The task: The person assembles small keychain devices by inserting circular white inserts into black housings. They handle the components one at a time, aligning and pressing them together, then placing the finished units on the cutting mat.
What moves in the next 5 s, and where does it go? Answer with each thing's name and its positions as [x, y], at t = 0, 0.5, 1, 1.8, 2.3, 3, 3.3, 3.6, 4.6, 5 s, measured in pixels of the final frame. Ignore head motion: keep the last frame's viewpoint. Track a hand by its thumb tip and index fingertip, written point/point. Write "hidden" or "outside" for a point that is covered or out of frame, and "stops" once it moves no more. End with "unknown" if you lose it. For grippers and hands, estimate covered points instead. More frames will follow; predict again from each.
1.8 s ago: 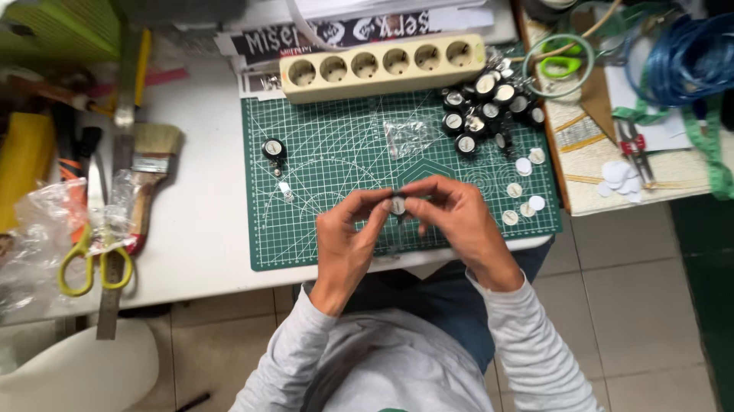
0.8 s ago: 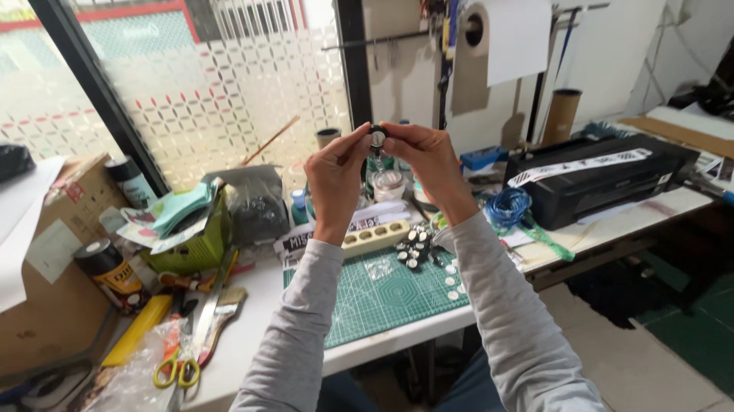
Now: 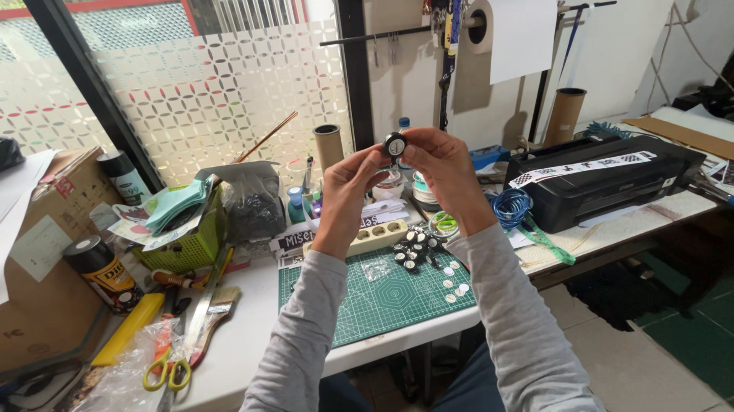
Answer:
black badge reel with white insert: [396, 145] [397, 150] [394, 152] [387, 154] [369, 161] [366, 173] [353, 166] [346, 166] [381, 314] [371, 366]
left hand: [376, 157]/[384, 146] [387, 165]/[387, 147] [385, 167]/[385, 150] [375, 160]/[386, 147] [356, 169]/[381, 155] [349, 176]/[377, 173] [340, 169]/[365, 161] [333, 171]/[354, 164] [372, 317]/[386, 310] [355, 364]/[366, 356]
right hand: [408, 151]/[404, 136] [410, 152]/[404, 136] [408, 156]/[401, 139] [399, 158]/[396, 144] [401, 192]/[374, 197] [376, 225]/[361, 224] [363, 253]/[356, 262] [360, 278]/[353, 284] [377, 311]/[375, 302] [364, 352]/[363, 346]

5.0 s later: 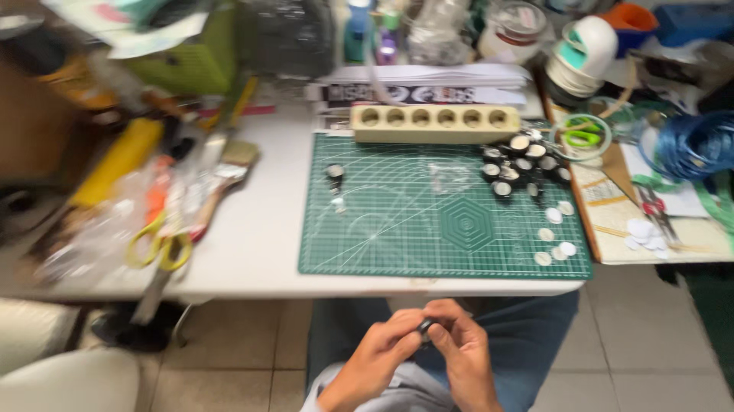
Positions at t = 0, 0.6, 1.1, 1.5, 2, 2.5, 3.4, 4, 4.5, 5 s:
black badge reel with white insert: [425, 330] [378, 297] [309, 214] stops
black badge reel with white insert: [501, 189] [501, 189] [501, 189] [501, 189] [497, 220] [426, 297] [437, 256] [455, 268] [457, 278] [446, 274]
red-handled thread snips: [655, 213] [655, 213] [655, 213] [655, 213] [655, 213] [655, 213] [657, 224] [520, 285] [510, 294] [510, 293]
left hand: [413, 339]/[427, 326] [375, 287]/[385, 275] [315, 205]/[310, 197] [314, 207]/[303, 197] [320, 198]/[309, 190] [433, 301]/[435, 287] [421, 240]/[449, 228] [437, 252]/[466, 245] [439, 260]/[468, 250] [431, 258]/[459, 254]
right hand: [428, 328]/[426, 314] [418, 282]/[418, 257] [409, 270]/[408, 254] [495, 227]/[506, 208] [492, 227]/[509, 206] [447, 305]/[458, 274] [635, 223]/[654, 217] [509, 292]/[507, 258] [495, 297]/[493, 267] [498, 296]/[498, 265]

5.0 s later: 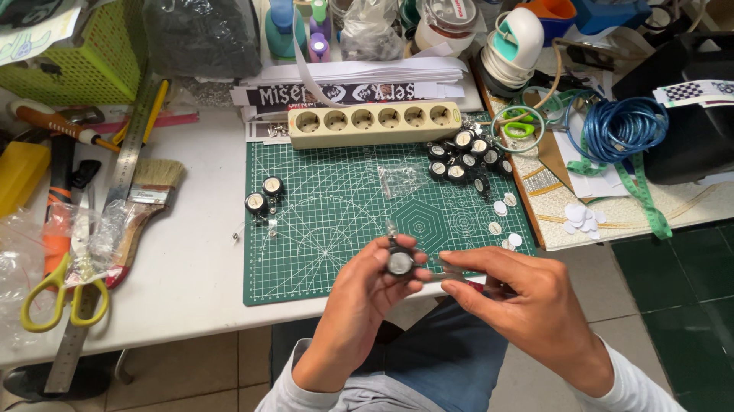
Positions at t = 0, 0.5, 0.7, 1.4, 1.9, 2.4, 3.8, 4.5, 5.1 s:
black badge reel with white insert: [400, 263] [392, 277] [393, 287] [388, 295] [380, 278] [386, 265] [401, 267] [403, 271] [402, 273]
red-handled thread snips: [466, 278] [434, 278] [431, 273] [421, 294] [415, 264] [468, 243] [447, 285] stops
left hand: [381, 251]/[412, 243] [439, 289]/[411, 268] [434, 288]/[410, 279] [424, 309]/[406, 292] [422, 281]/[396, 272] [378, 263]/[395, 255] [383, 259]/[410, 247] [384, 264]/[410, 252] [384, 265]/[411, 253]
right hand: [453, 288]/[451, 254] [445, 256]/[435, 248] [446, 256]/[437, 245] [644, 212]/[632, 230] [489, 274]/[492, 239] [450, 252]/[452, 216] [433, 290]/[434, 257] [432, 291]/[430, 261] [433, 293]/[430, 262]

